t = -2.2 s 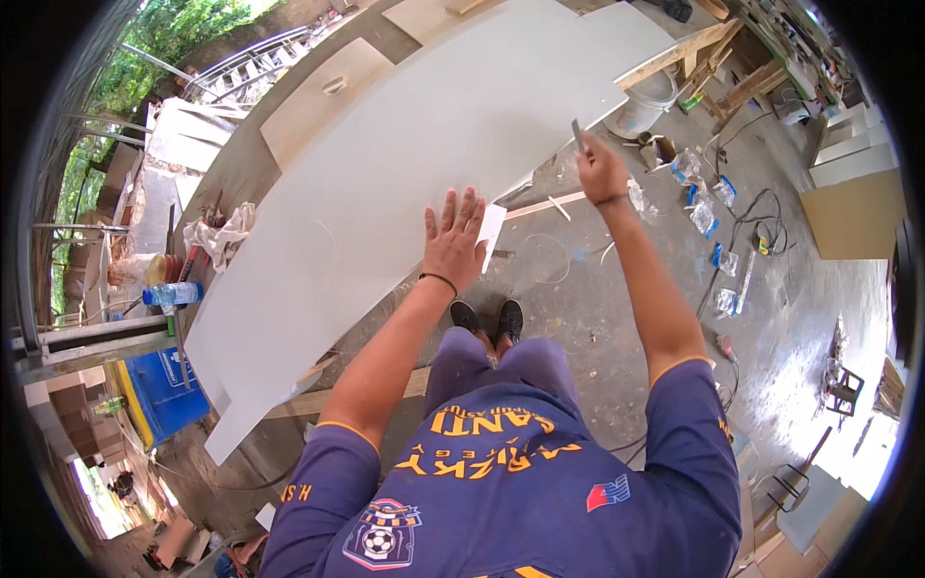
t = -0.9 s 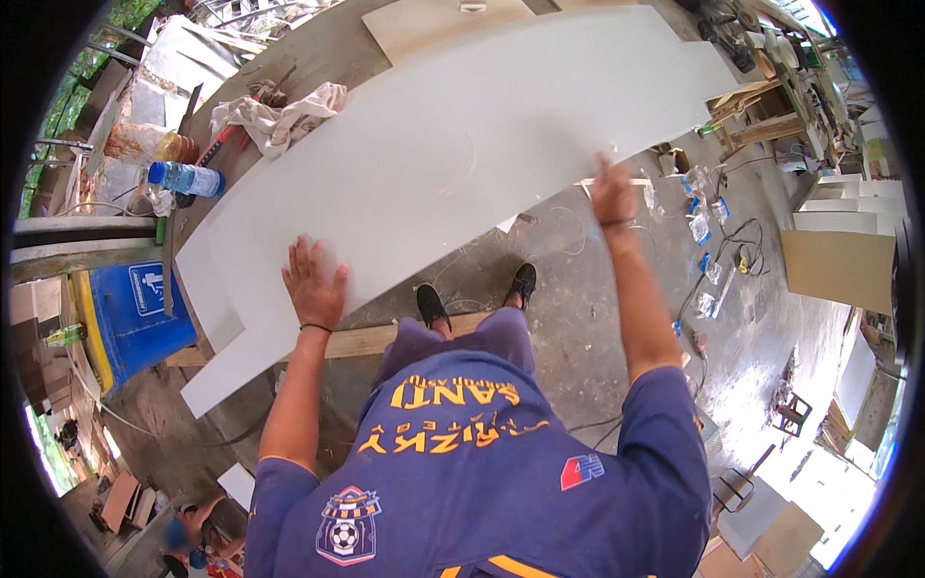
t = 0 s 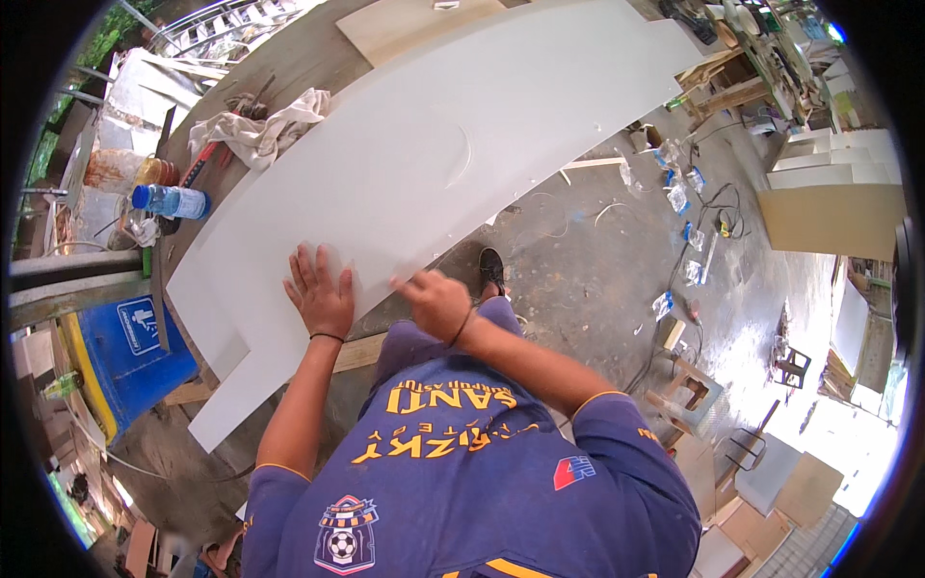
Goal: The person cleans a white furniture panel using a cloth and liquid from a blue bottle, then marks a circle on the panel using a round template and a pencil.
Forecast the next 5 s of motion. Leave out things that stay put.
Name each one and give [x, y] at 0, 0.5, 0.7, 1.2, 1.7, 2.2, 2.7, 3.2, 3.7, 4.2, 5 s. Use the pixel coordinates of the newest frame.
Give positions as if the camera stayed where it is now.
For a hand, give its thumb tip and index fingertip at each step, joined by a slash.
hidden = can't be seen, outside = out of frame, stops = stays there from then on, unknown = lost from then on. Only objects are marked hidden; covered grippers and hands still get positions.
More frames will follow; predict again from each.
small flat metal scraper blade: [400, 285] [388, 301] [552, 162] [529, 182] [530, 178] [471, 257] [542, 266] [598, 134] [599, 154] [630, 119] [347, 321]
right hand: [425, 288]/[405, 272] [419, 298]/[399, 281] [555, 177]/[547, 151] [529, 202]/[518, 179] [533, 194]/[524, 172] [487, 276]/[469, 256] [541, 283]/[541, 262] [597, 144]/[600, 123] [593, 165]/[595, 153] [624, 132]/[626, 115] [362, 332]/[345, 317]

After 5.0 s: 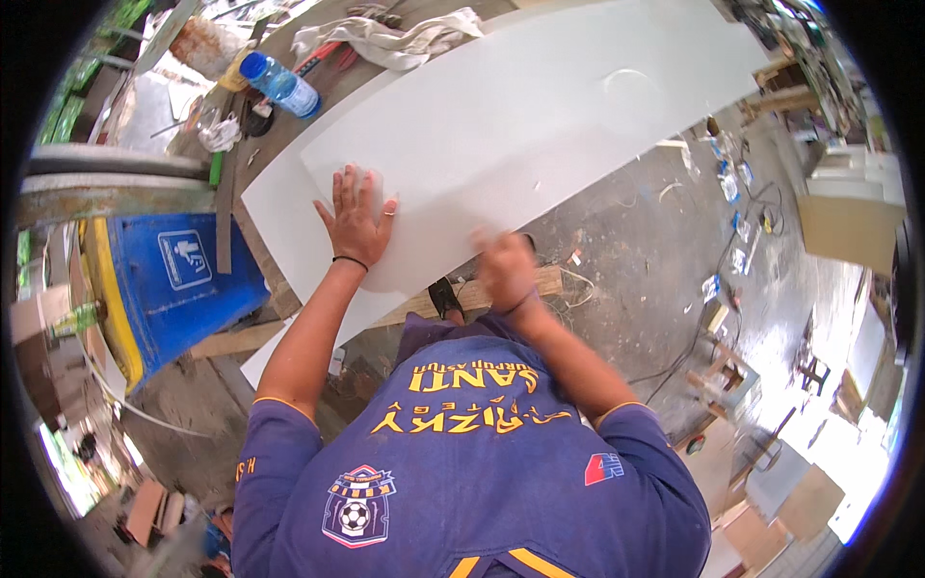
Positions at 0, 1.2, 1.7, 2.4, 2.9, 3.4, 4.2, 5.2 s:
small flat metal scraper blade: [480, 240] [597, 159] [529, 210] [471, 244] [542, 202] [604, 169] [437, 262] [475, 237]
left hand: [390, 199]/[369, 172] [383, 170]/[363, 148] [387, 173]/[367, 151] [396, 167]/[373, 145] [404, 165]/[380, 142] [404, 160]/[381, 138] unknown
right hand: [494, 254]/[480, 235] [594, 181]/[593, 160] [530, 231]/[524, 207] [480, 270]/[468, 243] [549, 224]/[536, 197] [607, 189]/[597, 163] [454, 284]/[430, 260] [501, 251]/[478, 227]

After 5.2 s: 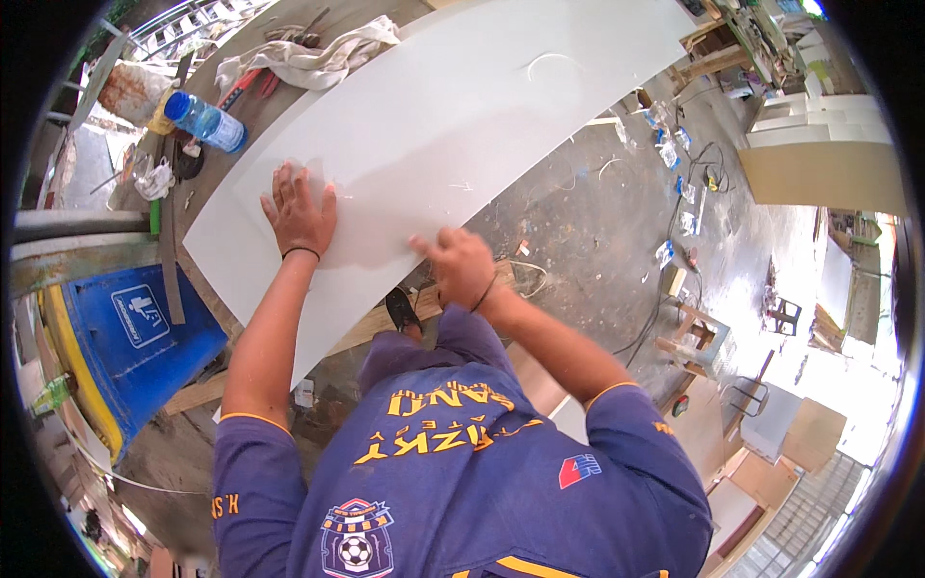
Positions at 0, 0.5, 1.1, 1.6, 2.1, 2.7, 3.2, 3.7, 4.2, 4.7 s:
small flat metal scraper blade: [419, 244] [452, 215] [583, 112] [613, 99] [629, 88] [636, 84] [636, 88] [611, 103] [439, 242] [528, 168]
left hand: [327, 188]/[304, 168] [334, 197]/[318, 171] [464, 254]/[466, 219] [464, 274]/[462, 236] [466, 265]/[457, 223] [368, 334]/[347, 295] [368, 338]/[342, 304] [375, 281]/[344, 242] [374, 295]/[363, 253] [301, 374]/[282, 339]
right hand: [448, 254]/[421, 233] [486, 215]/[459, 198] [592, 125]/[577, 108] [618, 111]/[607, 92] [633, 102]/[623, 83] [643, 100]/[636, 82] [641, 104]/[635, 85] [612, 115]/[609, 98] [445, 256]/[434, 236] [529, 190]/[525, 164]

